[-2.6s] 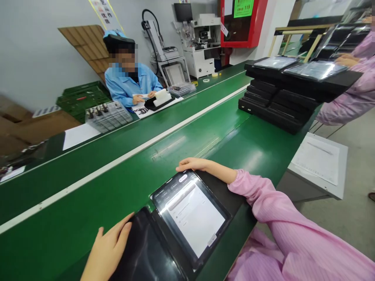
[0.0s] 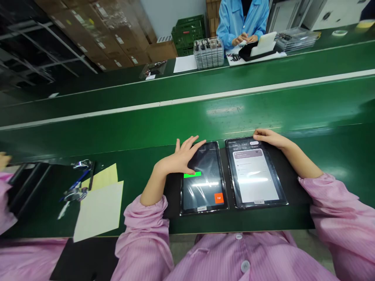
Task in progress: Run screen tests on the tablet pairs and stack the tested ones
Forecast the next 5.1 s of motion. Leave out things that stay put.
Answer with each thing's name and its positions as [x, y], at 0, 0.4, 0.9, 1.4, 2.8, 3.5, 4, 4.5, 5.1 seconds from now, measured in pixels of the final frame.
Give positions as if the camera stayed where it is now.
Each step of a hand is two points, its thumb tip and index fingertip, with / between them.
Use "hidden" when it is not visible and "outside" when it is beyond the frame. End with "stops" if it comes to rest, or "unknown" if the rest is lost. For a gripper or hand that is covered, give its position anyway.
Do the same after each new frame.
left hand: [197, 173]/[205, 141] [191, 179]/[205, 146] [191, 180]/[202, 144] [193, 173]/[201, 143] [200, 146]/[203, 144] [202, 157]/[207, 148] unknown
right hand: [251, 137]/[256, 140] [251, 137]/[256, 139] [251, 137]/[256, 140] [251, 137]/[256, 139] [247, 135]/[254, 138] [246, 131]/[253, 137] [246, 143]/[253, 137] [252, 162]/[238, 133] [254, 148]/[253, 123]

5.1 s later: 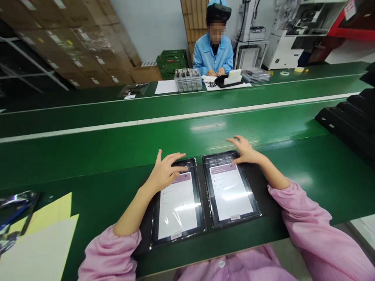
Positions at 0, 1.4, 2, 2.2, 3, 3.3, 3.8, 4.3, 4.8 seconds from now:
left hand: [183, 172]/[187, 171] [194, 173]/[197, 169] [188, 183]/[198, 167] [186, 187]/[197, 165] [191, 187]/[200, 169] [190, 177]/[199, 166] [191, 186]/[200, 170] [194, 177]/[198, 171] [197, 178]/[198, 172]
right hand: [230, 162]/[228, 140] [243, 165]/[244, 164] [239, 171]/[241, 161] [242, 169]/[242, 162] [242, 169]/[243, 165] [244, 164]/[243, 164] [243, 166]/[242, 164] stops

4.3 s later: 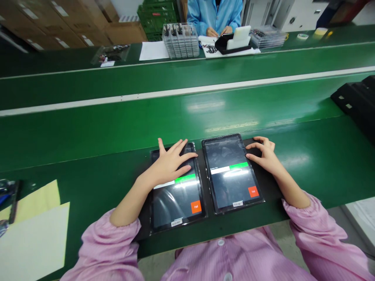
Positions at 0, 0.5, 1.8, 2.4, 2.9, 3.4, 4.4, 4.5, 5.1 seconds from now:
left hand: [192, 164]/[196, 156] [196, 164]/[197, 158] [192, 162]/[195, 158] [191, 159]/[195, 155] [191, 158]/[196, 155] [188, 166]/[194, 155] [155, 212]/[149, 178] [151, 208]/[149, 179] [161, 210]/[152, 179]
right hand: [245, 153]/[245, 149] [244, 153]/[246, 150] [243, 153]/[245, 149] [243, 153]/[244, 146] [244, 153]/[244, 146] [233, 189]/[228, 182] [248, 142]/[245, 142] [247, 143]/[245, 141] [245, 146]/[244, 141]

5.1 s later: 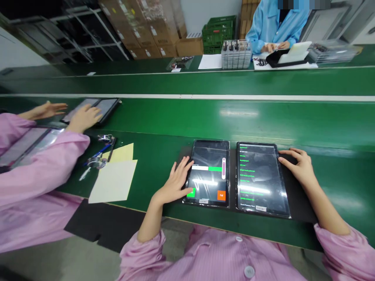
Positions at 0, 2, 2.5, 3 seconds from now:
left hand: [194, 186]/[192, 161] [177, 117]/[182, 118] [164, 120]/[167, 121] [164, 120]/[166, 120]

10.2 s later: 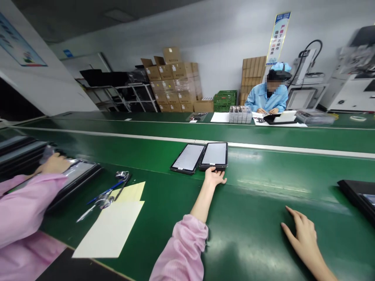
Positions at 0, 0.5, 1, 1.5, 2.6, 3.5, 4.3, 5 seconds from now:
film-covered tablet with white label: [214, 155] [246, 180] [261, 198] [262, 197] [289, 266] stops
film-covered tablet with white label: [188, 158] [188, 158] [201, 159] [207, 154] [219, 232] stops
left hand: [214, 165]/[218, 166] [263, 205]/[261, 200] [191, 164]/[193, 160] [191, 164]/[199, 161] unknown
right hand: [284, 219]/[285, 207] [295, 206]/[274, 204] [300, 213]/[283, 216] [294, 213]/[283, 213] outside/[280, 274] outside/[272, 264] outside/[288, 253] [313, 259]/[310, 228]

